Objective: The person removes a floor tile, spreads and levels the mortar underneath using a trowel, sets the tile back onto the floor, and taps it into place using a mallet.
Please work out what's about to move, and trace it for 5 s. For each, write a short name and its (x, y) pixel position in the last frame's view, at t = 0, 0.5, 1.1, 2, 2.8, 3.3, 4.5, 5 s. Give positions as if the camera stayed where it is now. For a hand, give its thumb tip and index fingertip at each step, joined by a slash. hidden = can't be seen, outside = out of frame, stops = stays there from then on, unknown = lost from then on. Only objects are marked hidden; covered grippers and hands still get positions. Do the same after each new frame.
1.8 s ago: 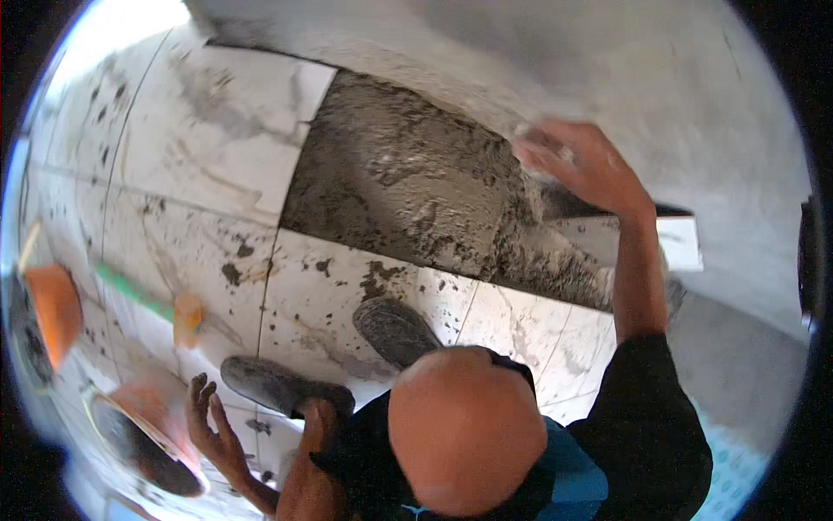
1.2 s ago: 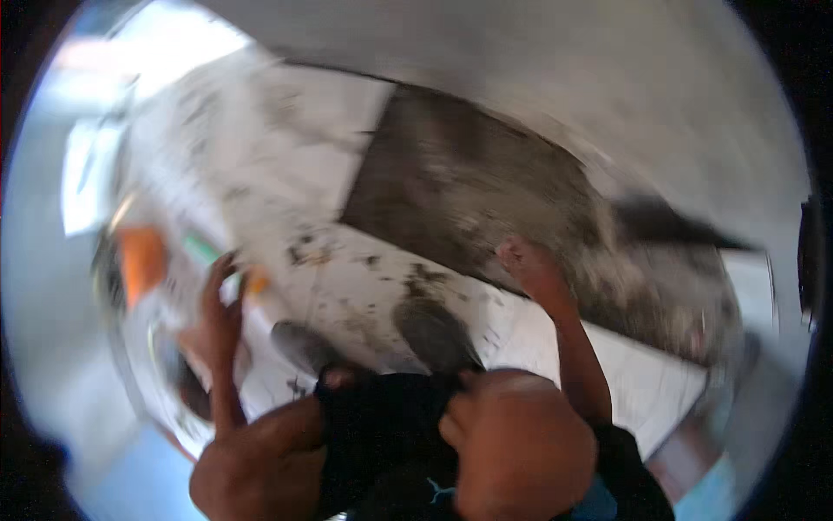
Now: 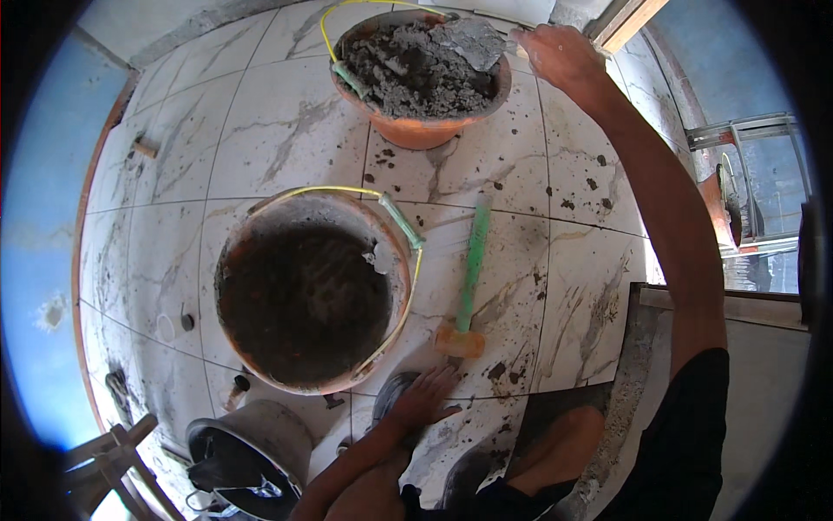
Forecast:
wooden-handled trowel: (489, 44) (484, 71) (603, 449) (490, 490) (562, 455) (517, 483) (537, 427) (625, 291)
left hand: (460, 410)/(456, 377) (457, 412)/(454, 379) (435, 394)/(435, 360) (439, 381)/(442, 350) (443, 382)/(447, 351) (445, 382)/(445, 348) (444, 389)/(447, 358) (457, 401)/(469, 377)
right hand: (539, 53)/(518, 32) (518, 88)/(508, 59) (596, 477)/(608, 466) (485, 513)/(491, 510) (553, 470)/(548, 469) (497, 501)/(505, 502) (529, 450)/(532, 452) (628, 313)/(636, 303)

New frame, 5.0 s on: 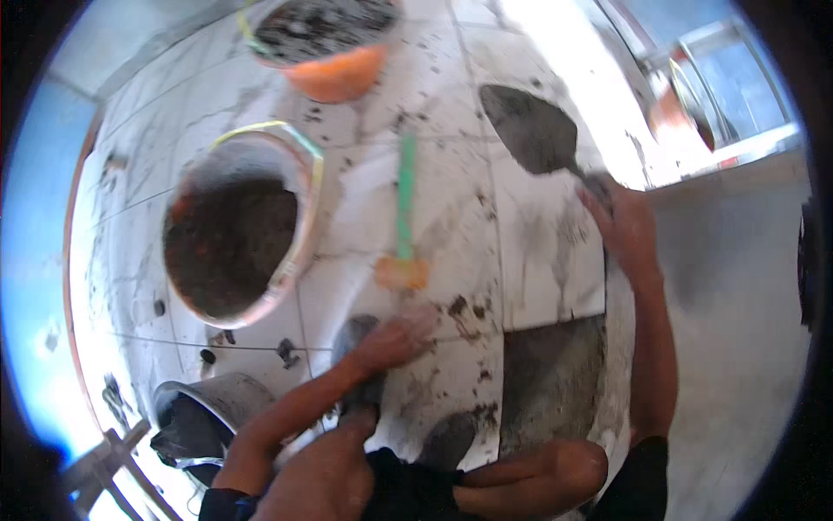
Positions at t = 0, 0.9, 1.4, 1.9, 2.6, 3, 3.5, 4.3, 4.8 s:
wooden-handled trowel: (549, 146) outside (599, 335) (546, 396) (551, 390) (530, 378) (536, 395) (526, 406) (555, 416)
left hand: (426, 348)/(432, 318) (431, 356)/(435, 329) (424, 343)/(435, 315) (412, 328)/(424, 300) (417, 330)/(430, 304) (411, 329)/(424, 303) (411, 326)/(424, 300) (410, 324)/(423, 299) (407, 320)/(418, 294)
right hand: (581, 194)/(592, 187) outside (616, 373)/(623, 362) (543, 431)/(554, 425) (541, 428)/(551, 416) (530, 399)/(524, 405) (524, 422)/(534, 421) (522, 433)/(528, 434) (540, 433)/(546, 436)

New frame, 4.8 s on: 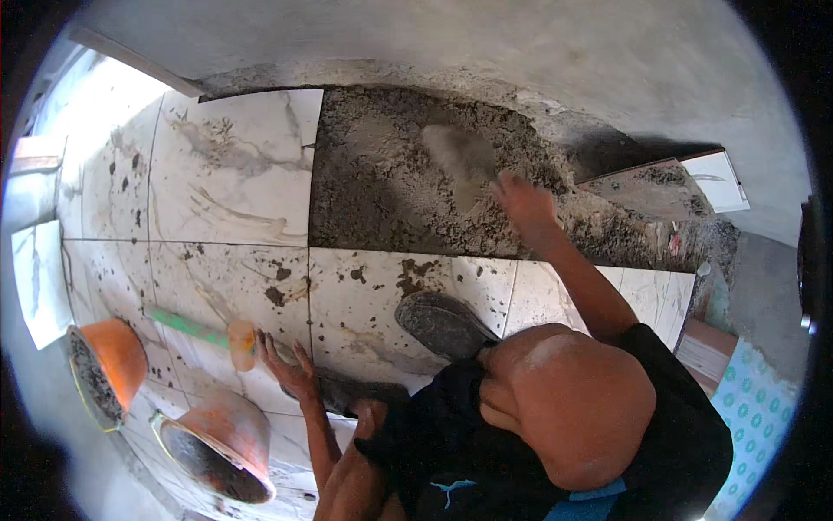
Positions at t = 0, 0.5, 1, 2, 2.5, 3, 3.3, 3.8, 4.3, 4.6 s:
wooden-handled trowel: (475, 165) (390, 216) (379, 216) (418, 128) (485, 219) (516, 181) (435, 179) (515, 175) (528, 171) (555, 216)
right hand: (491, 194)/(501, 183) (415, 235)/(424, 223) (408, 219)/(410, 203) (436, 168)/(440, 154) (507, 241)/(517, 234) (533, 210)/(541, 199) (469, 213)/(469, 195) (523, 209)/(531, 200) (539, 199)/(545, 186) (560, 241)/(568, 238)

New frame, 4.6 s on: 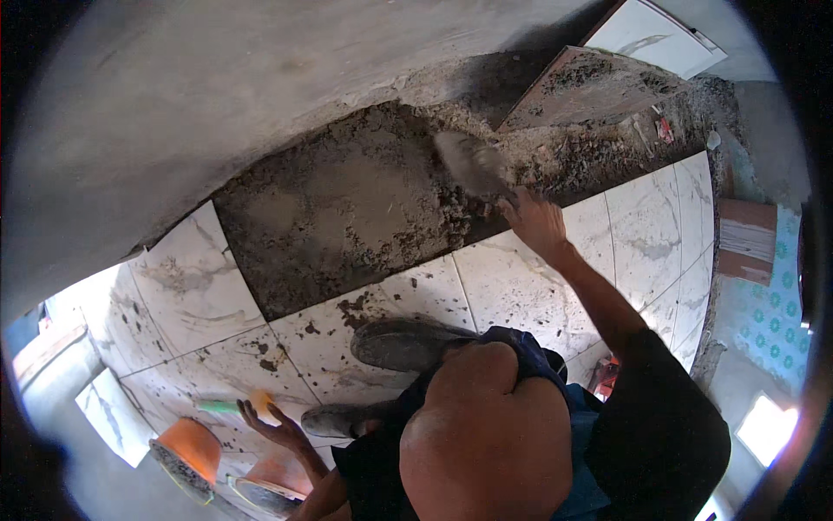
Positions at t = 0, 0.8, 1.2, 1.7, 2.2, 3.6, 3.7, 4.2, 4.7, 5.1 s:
wooden-handled trowel: (487, 180) (468, 204) (443, 191) (406, 167) (382, 175) (397, 148) (396, 164) (419, 164) (564, 165) (601, 162)
left hand: (267, 403)/(245, 400) (287, 381)/(267, 376) (293, 389)/(274, 385) (296, 393)/(276, 391) (298, 398)/(278, 396) (298, 402)/(280, 399) (298, 402)/(280, 399) (289, 403)/(267, 400) (216, 417)/(195, 404) (258, 345)/(245, 314)
right hand: (504, 205)/(514, 196) (485, 224)/(496, 221) (490, 220)/(501, 210) (477, 175)/(485, 158) (479, 178)/(481, 164) (470, 150)/(475, 132) (469, 165)/(473, 144) (474, 164)/(477, 149) (579, 182)/(588, 173) (678, 104)/(676, 110)

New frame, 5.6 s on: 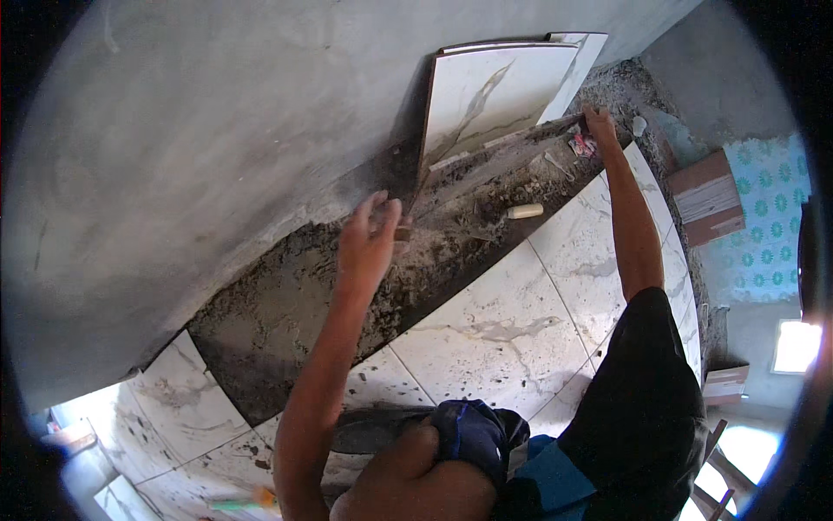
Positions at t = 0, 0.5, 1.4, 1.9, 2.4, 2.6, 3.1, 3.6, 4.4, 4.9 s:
wooden-handled trowel: (488, 221) (488, 221) (484, 185) (492, 195) (518, 183) (530, 175) (577, 145) (590, 149) (594, 151) (529, 221)
white marble-pattern floor tile: (492, 167) (488, 165) (485, 154) (495, 152) (499, 152) (496, 152) (505, 158) (506, 159) (501, 154) (463, 217)
left hand: (400, 202)/(387, 192) (442, 164)/(435, 153) (434, 145)/(426, 139) (434, 148)/(426, 142) (439, 156)/(434, 149) (439, 157)/(433, 150) (441, 165)/(436, 157) (444, 169)/(438, 161) (453, 165)/(444, 159) (461, 161)/(409, 164)
right hand: (582, 103)/(587, 111) (532, 190)/(534, 179) (514, 182)/(507, 159) (527, 190)/(523, 166) (550, 184)/(545, 163) (555, 184)/(552, 165) (606, 152)/(604, 133) (613, 148)/(609, 132) (625, 156)/(621, 142) (579, 169)/(573, 160)

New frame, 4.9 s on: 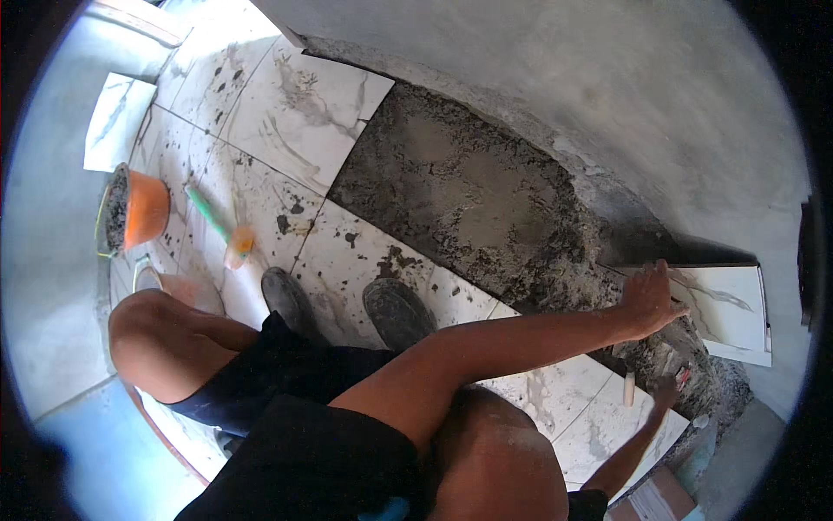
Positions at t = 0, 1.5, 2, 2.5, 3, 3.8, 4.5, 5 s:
white marble-pattern floor tile: (661, 326) (514, 297) (435, 213) (463, 215) (476, 224) (467, 227) (469, 222) (440, 186)
left hand: (680, 297)/(662, 255) (418, 286)/(424, 278) (332, 194)/(330, 207) (367, 203)/(363, 203) (374, 145)/(369, 143) (418, 145)/(416, 122) (375, 192)/(359, 200) (349, 159)/(340, 166)
right hand: (661, 376)/(664, 368) (603, 404)/(587, 414) (531, 306)/(519, 317) (549, 314)/(534, 318) (552, 315)/(536, 322) (543, 312)/(528, 324) (548, 306)/(532, 317) (533, 261)/(520, 281)

